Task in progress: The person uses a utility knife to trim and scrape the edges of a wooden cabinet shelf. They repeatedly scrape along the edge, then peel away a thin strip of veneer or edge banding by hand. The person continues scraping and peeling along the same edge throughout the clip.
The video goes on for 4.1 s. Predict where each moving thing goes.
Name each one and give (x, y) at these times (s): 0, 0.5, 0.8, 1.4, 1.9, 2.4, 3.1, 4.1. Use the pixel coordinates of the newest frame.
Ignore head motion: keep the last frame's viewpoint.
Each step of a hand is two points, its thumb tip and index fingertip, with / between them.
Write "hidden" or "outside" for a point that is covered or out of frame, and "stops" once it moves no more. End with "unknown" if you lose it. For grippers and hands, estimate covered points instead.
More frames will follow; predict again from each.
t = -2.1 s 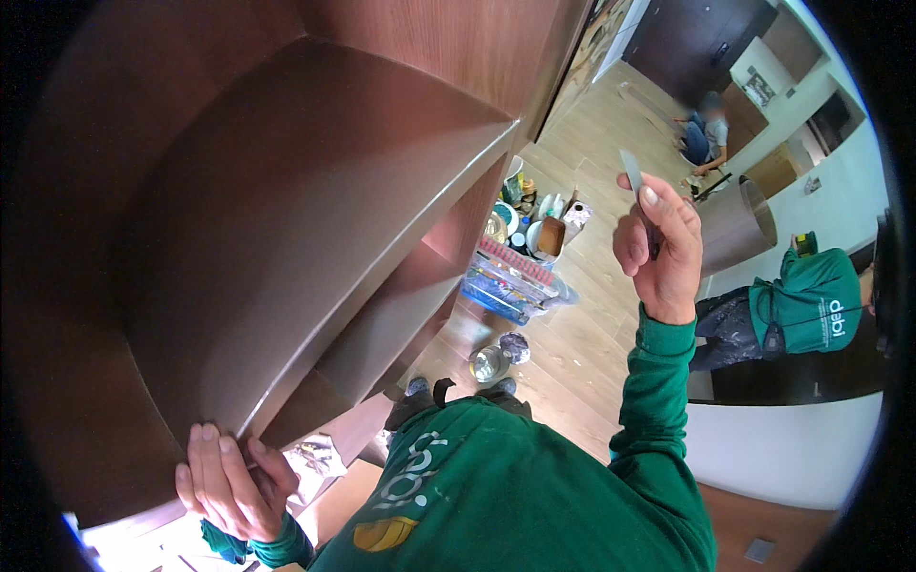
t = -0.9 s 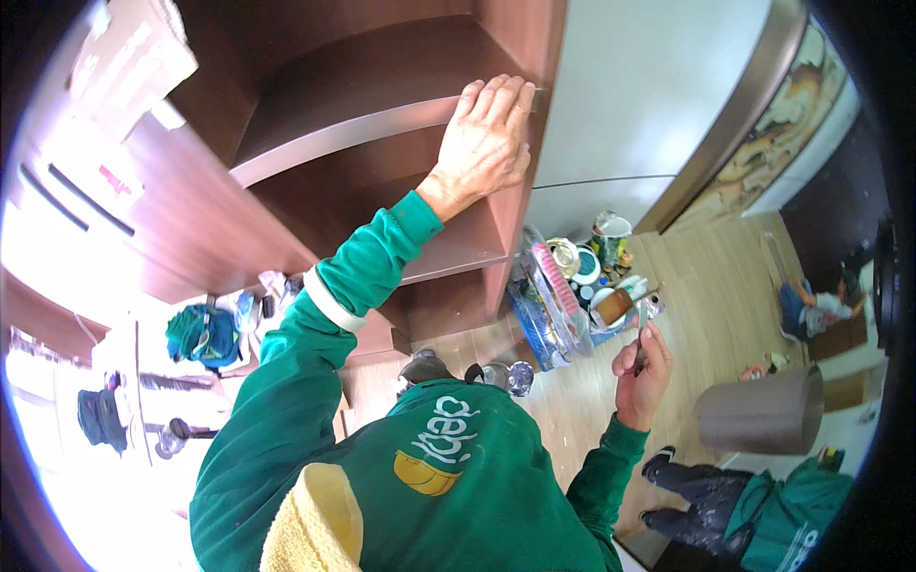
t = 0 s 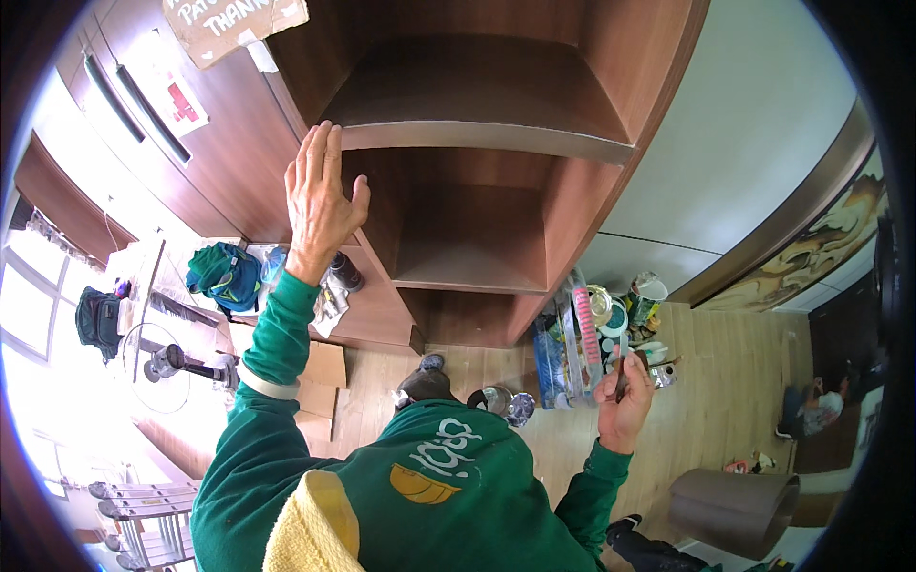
utility knife blade: (621, 369) (596, 340) (539, 278) (400, 160) (392, 159) (377, 156) (365, 157) (433, 189)
left hand: (355, 176)/(337, 125) (316, 165)/(295, 147) (332, 143)/(308, 127) (365, 161)/(321, 114) (369, 163)/(325, 116) (371, 162)/(327, 116) (370, 162)/(327, 117) (326, 151)/(292, 122)
right hand: (633, 358)/(618, 349) (606, 327)/(591, 318) (547, 266)/(536, 255) (398, 148)/(396, 157) (388, 145)/(393, 155) (372, 144)/(378, 150) (363, 145)/(369, 154) (435, 177)/(436, 175)

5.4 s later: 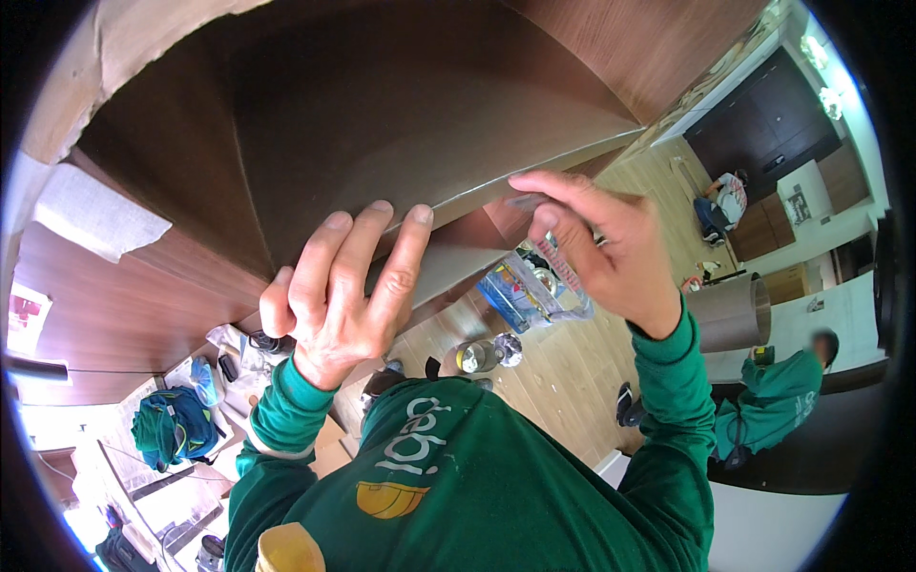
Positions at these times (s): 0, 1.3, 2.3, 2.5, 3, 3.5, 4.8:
utility knife blade: (547, 229) (595, 233) (584, 174) (584, 180) (589, 183) (562, 306) (578, 342)
left hand: (385, 249)/(413, 212) (406, 230)/(419, 202) (251, 231)/(160, 238) (232, 234)/(137, 245) (244, 241)/(150, 249) (569, 146)/(571, 111) (333, 253)/(317, 251)
right hand: (544, 219)/(525, 166) (598, 221)/(580, 223) (593, 169)/(631, 127) (588, 176)/(627, 131) (592, 180)/(621, 134) (563, 303)/(551, 290) (579, 342)/(568, 336)

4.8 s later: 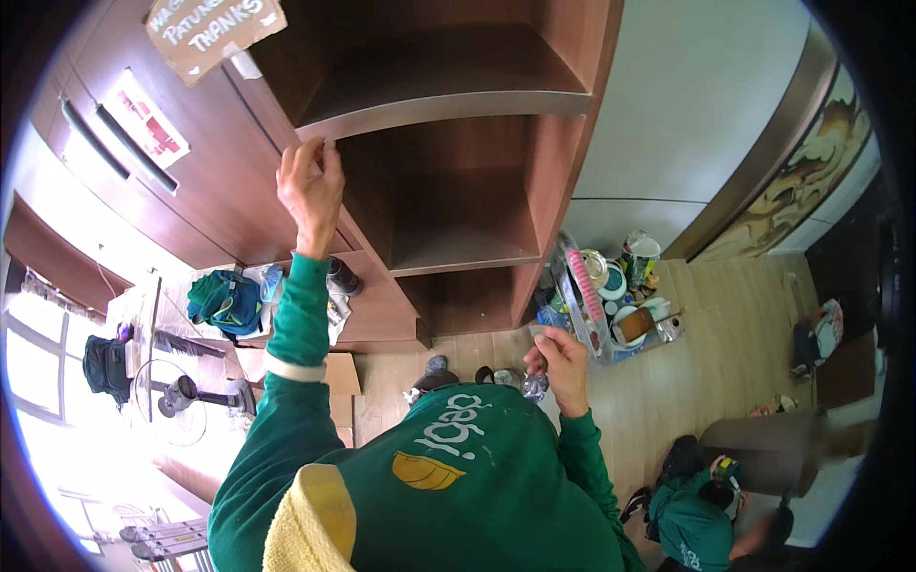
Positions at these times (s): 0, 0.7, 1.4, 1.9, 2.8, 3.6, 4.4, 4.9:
utility knife blade: (540, 340) (539, 364) (729, 438) (639, 472) (630, 391) (786, 377) (534, 476) (553, 456)
left hand: (331, 143)/(325, 139) (326, 114)/(338, 117) (331, 107)/(344, 116) (340, 113)/(350, 111) (422, 172)/(424, 106) (393, 106)/(387, 83) (393, 110)/(388, 84) (392, 120)/(398, 98)
right hand: (538, 338)/(534, 332) (536, 355)/(533, 345) (734, 437)/(746, 450) (645, 468)/(652, 472) (634, 386)/(647, 377) (784, 369)/(774, 378) (539, 468)/(528, 471) (555, 451)/(550, 451)

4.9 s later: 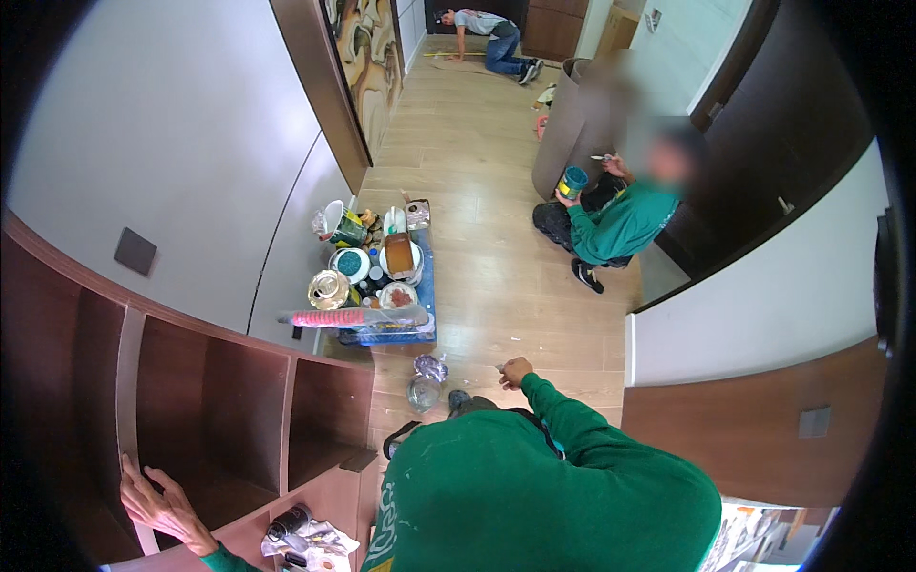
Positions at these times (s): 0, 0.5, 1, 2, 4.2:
utility knife blade: (504, 370) (502, 374) (512, 373) (492, 363) (590, 379)
left hand: (139, 469)/(122, 459) (135, 474)/(117, 468) (148, 502)/(136, 497) (140, 542)/(150, 498) (309, 395)/(261, 382)
right hand: (499, 368)/(498, 372) (497, 371)/(498, 375) (503, 367)/(502, 369) (486, 361)/(486, 364) (585, 372)/(584, 376)

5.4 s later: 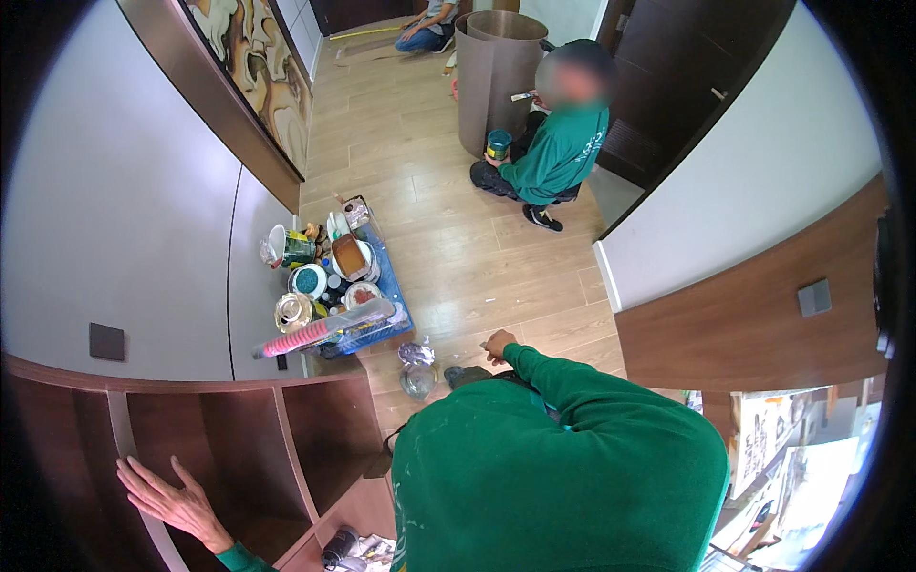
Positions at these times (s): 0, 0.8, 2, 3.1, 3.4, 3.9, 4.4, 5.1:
utility knife blade: (488, 347) (481, 341) hidden (501, 429) (491, 419) stops
left hand: (160, 457)/(127, 455) (178, 560)/(164, 564) outside outside stops
right hand: (483, 345)/(485, 352) (471, 339)/(478, 345) (458, 361)/(463, 364) (494, 424)/(498, 432) (483, 417)/(489, 424) stops

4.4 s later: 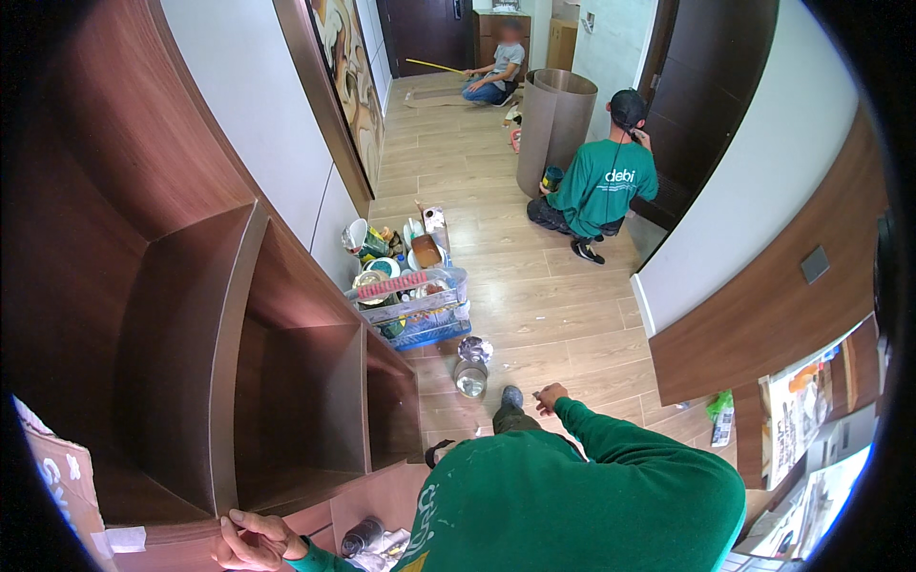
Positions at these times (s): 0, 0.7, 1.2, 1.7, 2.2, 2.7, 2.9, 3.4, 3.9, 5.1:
utility knife blade: (540, 398) (542, 397) (534, 391) (513, 388) (521, 384) (533, 390) (537, 393) (535, 383) (540, 399) (535, 386)
left hand: (224, 513)/(214, 516) (225, 509)/(212, 517) (230, 506)/(220, 518) (250, 507)/(232, 512) (303, 452)/(210, 456) (314, 370)/(242, 352) (269, 457)/(223, 457) (183, 507)/(166, 538) (198, 503)/(166, 537) (212, 475)/(173, 497)
right hand: (533, 393)/(535, 401) (536, 393)/(539, 402) (528, 390)/(529, 393) (510, 387)/(509, 389) (515, 385)/(516, 386) (525, 389)/(528, 393) (531, 390)/(532, 396) (527, 382)/(530, 386) (533, 396)/(535, 400) (525, 384)/(527, 386)

